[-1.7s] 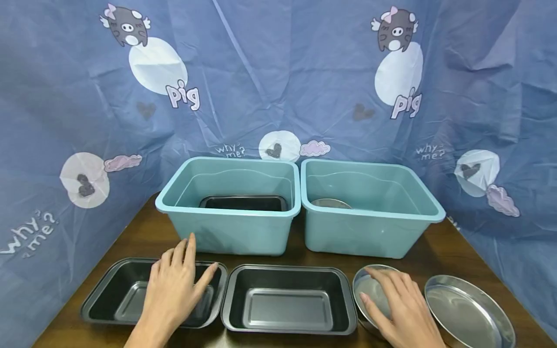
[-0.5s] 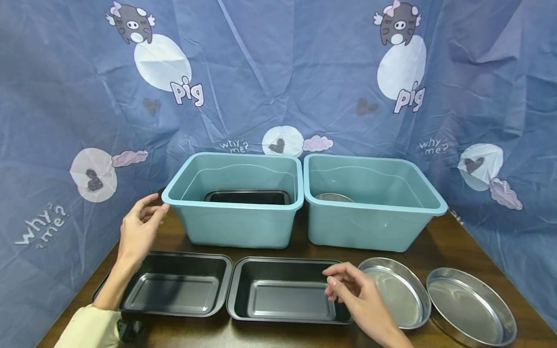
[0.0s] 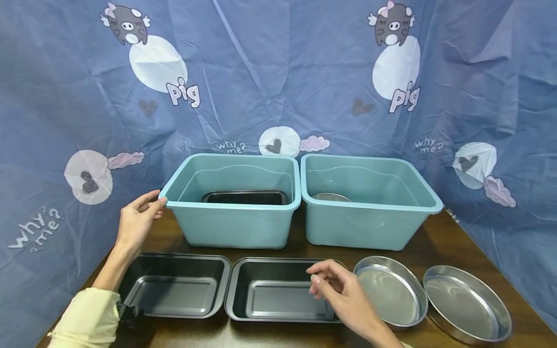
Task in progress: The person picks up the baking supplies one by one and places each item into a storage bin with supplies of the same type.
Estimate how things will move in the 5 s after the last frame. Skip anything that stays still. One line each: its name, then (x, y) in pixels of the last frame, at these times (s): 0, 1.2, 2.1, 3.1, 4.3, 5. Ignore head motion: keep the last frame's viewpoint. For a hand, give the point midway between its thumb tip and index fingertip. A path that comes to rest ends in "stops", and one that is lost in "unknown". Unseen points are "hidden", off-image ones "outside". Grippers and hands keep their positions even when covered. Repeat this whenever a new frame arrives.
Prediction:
dark rectangular loaf pan: (288, 290) (288, 290) (288, 290) (292, 286) (296, 281) (300, 280)
right hand: (306, 270) (249, 283) (222, 309) (219, 307) (222, 291) (218, 290)

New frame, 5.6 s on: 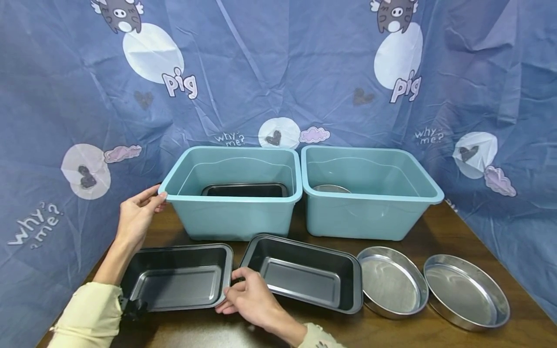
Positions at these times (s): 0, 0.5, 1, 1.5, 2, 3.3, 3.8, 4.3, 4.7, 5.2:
dark rectangular loaf pan: (172, 277) (179, 276) (185, 274) (187, 272) (200, 267) (232, 252) (238, 249) (240, 245) (242, 237) (248, 225)
right hand: (225, 280) (234, 271) (241, 268) (244, 266) (256, 260) (293, 253) (302, 252) (305, 248) (309, 243) (314, 234)

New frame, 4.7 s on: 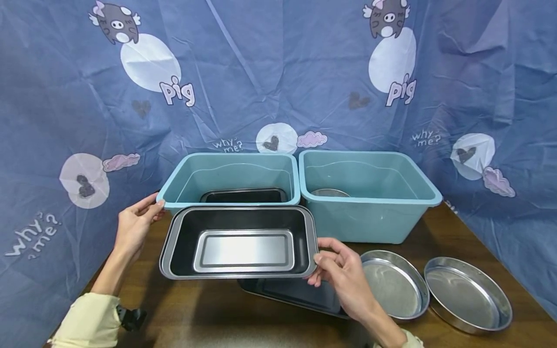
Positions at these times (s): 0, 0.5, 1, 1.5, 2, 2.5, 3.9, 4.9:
dark rectangular loaf pan: (239, 243) (245, 230) (249, 222) (254, 211) (256, 203) (255, 193) (248, 175) (241, 177)
right hand: (307, 247) (311, 238) (316, 231) (319, 222) (318, 215) (316, 208) (302, 186) (288, 179)

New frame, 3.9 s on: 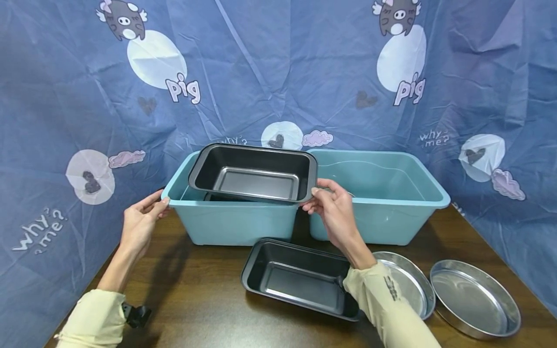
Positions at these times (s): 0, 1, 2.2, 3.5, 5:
dark rectangular loaf pan: (253, 174) (246, 176) (256, 185) (246, 195) (246, 195)
right hand: (308, 185) (293, 179) (279, 176) (305, 202) (340, 234)

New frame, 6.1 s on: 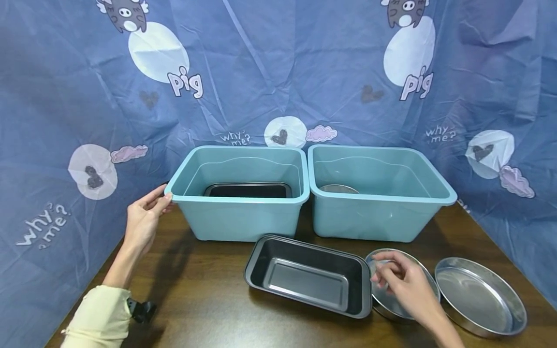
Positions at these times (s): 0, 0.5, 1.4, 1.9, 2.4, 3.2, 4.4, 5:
dark rectangular loaf pan: (309, 276) (309, 276) (309, 276) (309, 276) (309, 275) (309, 275) (316, 272) (316, 263)
right hand: (367, 256) (372, 274) (367, 291) (361, 293) (358, 295) (360, 293) (373, 279) (378, 273)

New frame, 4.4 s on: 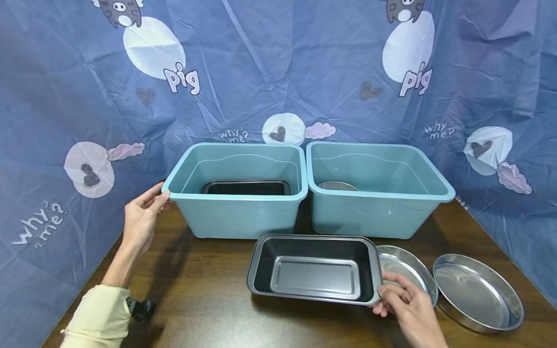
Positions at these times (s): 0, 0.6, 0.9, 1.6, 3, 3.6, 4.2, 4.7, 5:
dark rectangular loaf pan: (314, 270) (314, 261) (314, 255) (311, 243) (314, 205) (310, 194) (305, 186) (299, 178) (294, 175)
right hand: (370, 276) (375, 271) (376, 264) (376, 250) (377, 218) (371, 206) (362, 200) (354, 191) (350, 188)

